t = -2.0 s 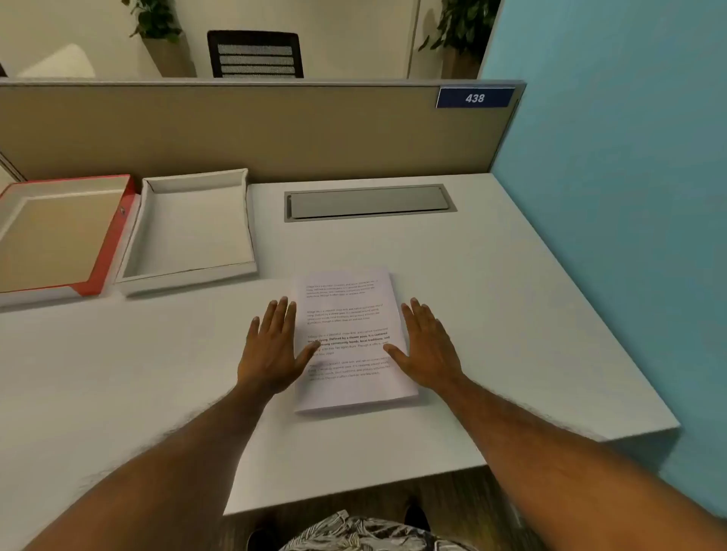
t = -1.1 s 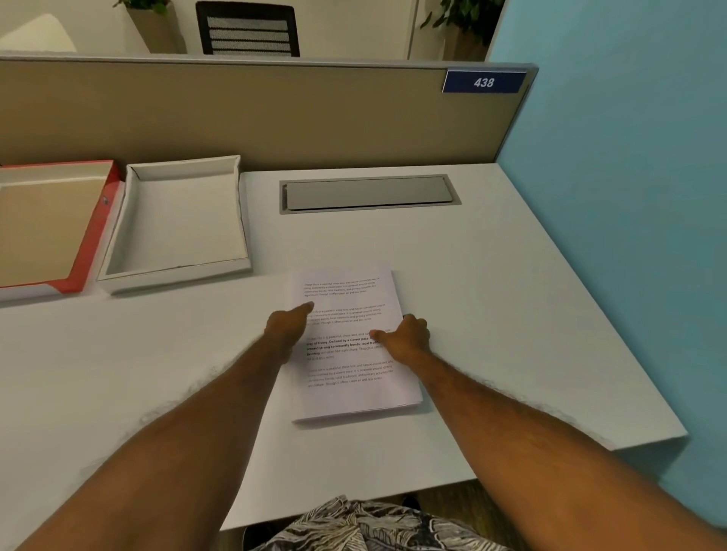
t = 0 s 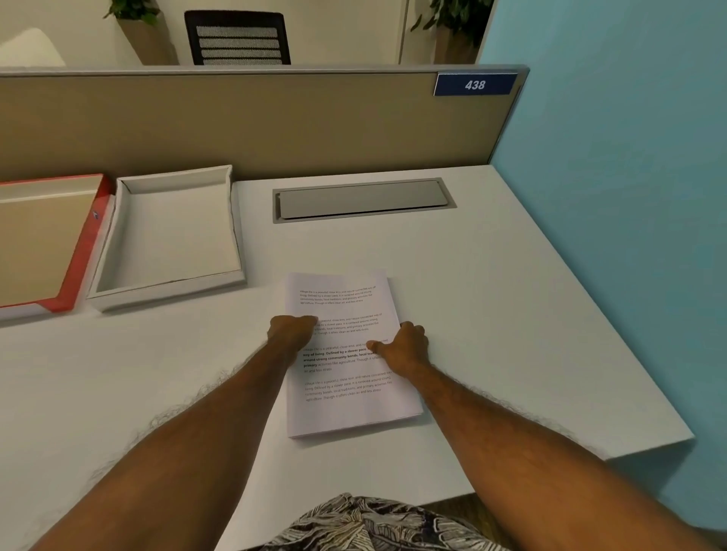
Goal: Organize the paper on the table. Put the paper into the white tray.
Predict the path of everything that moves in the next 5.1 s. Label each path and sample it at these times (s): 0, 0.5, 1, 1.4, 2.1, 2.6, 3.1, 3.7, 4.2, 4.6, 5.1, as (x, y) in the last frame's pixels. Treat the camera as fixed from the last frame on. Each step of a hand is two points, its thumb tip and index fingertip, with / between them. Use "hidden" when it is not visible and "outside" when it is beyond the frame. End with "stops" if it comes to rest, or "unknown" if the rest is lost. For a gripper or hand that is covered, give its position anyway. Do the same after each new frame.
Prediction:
stack of printed white paper: (346, 349) (346, 349) (348, 346) (353, 328) (345, 296) (338, 306) (336, 310) (338, 301) (335, 282) (343, 297) (338, 309)
left hand: (316, 319)/(294, 325) (310, 312)/(297, 320) (311, 313)/(294, 320) (318, 297)/(304, 294) (296, 289)/(279, 282) (261, 229)/(276, 251) (263, 251)/(275, 261) (296, 317)/(280, 298) (292, 294)/(276, 289) (294, 296)/(287, 299) (292, 311)/(282, 297)
right hand: (367, 342)/(400, 332) (367, 342)/(400, 332) (367, 343)/(399, 332) (386, 291)/(380, 298) (382, 273)/(386, 263) (408, 215)/(400, 237) (431, 217)/(400, 243) (376, 312)/(387, 292) (380, 298)/(389, 288) (386, 296)/(387, 289) (383, 308)/(386, 297)

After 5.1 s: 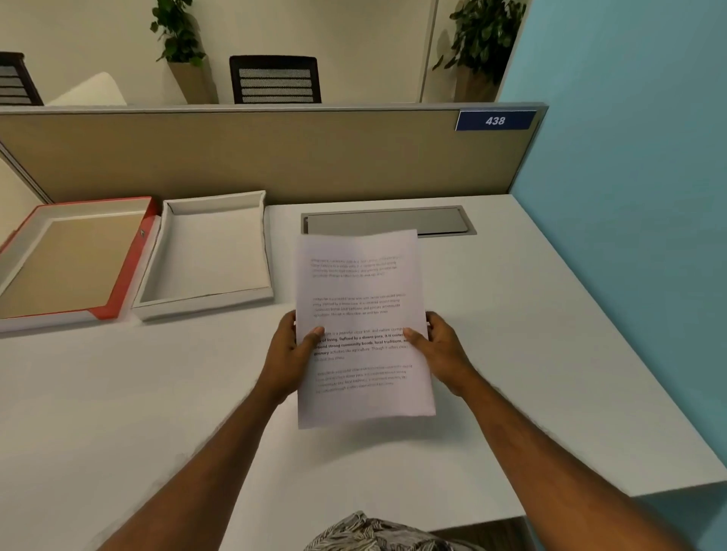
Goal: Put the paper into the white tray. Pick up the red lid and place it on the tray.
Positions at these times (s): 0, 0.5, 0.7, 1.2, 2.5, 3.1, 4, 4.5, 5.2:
stack of printed white paper: (362, 326) (365, 315) (364, 314) (326, 289) (202, 250) (204, 242) (208, 251) (195, 251) (195, 251)
left hand: (319, 326)/(310, 313) (317, 334)/(308, 318) (317, 335)/(309, 323) (282, 303)/(269, 295) (166, 253)/(152, 235) (173, 241)/(162, 229) (178, 263)/(162, 250) (179, 261)/(169, 244) (72, 315)/(47, 296)
right hand: (405, 328)/(408, 318) (405, 329)/(412, 314) (403, 333)/(411, 317) (368, 305)/(374, 299) (239, 251)/(254, 229) (233, 238)/(242, 223) (237, 258)/(254, 244) (208, 256)/(222, 236) (135, 305)/(159, 265)

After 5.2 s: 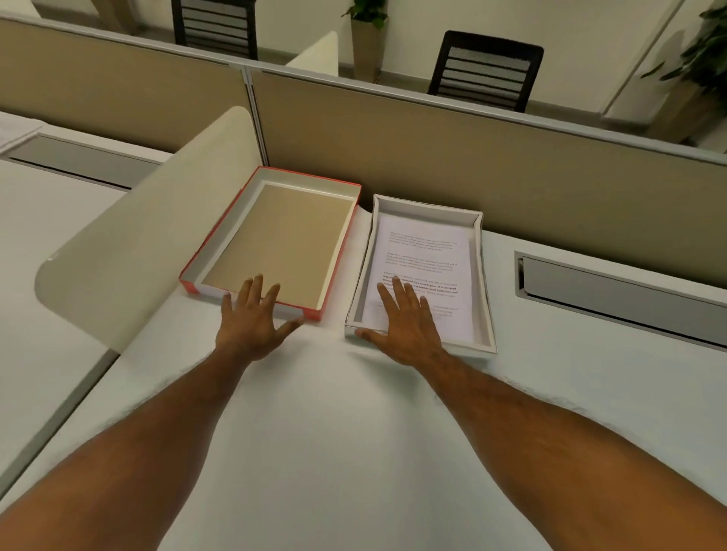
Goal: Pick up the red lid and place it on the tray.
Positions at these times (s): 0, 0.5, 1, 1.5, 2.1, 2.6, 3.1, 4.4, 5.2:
red box lid: (282, 241) (282, 241) (280, 238) (271, 236) (324, 202) (384, 220) (400, 253) (421, 261) (419, 268)
left hand: (296, 319)/(271, 283) (233, 300)/(179, 285) (235, 284)/(186, 289) (265, 276)/(246, 274) (325, 278)/(291, 252) (372, 314)/(352, 278) (345, 306)/(329, 310) (373, 302)/(353, 287) (364, 316)/(347, 300)
right hand: (356, 329)/(380, 284) (308, 315)/(321, 277) (321, 308)/(303, 303) (301, 308)/(303, 293) (371, 181)/(369, 202) (388, 188)/(411, 198) (464, 264)/(486, 256) (496, 305)/(490, 295) (484, 325)/(485, 310)

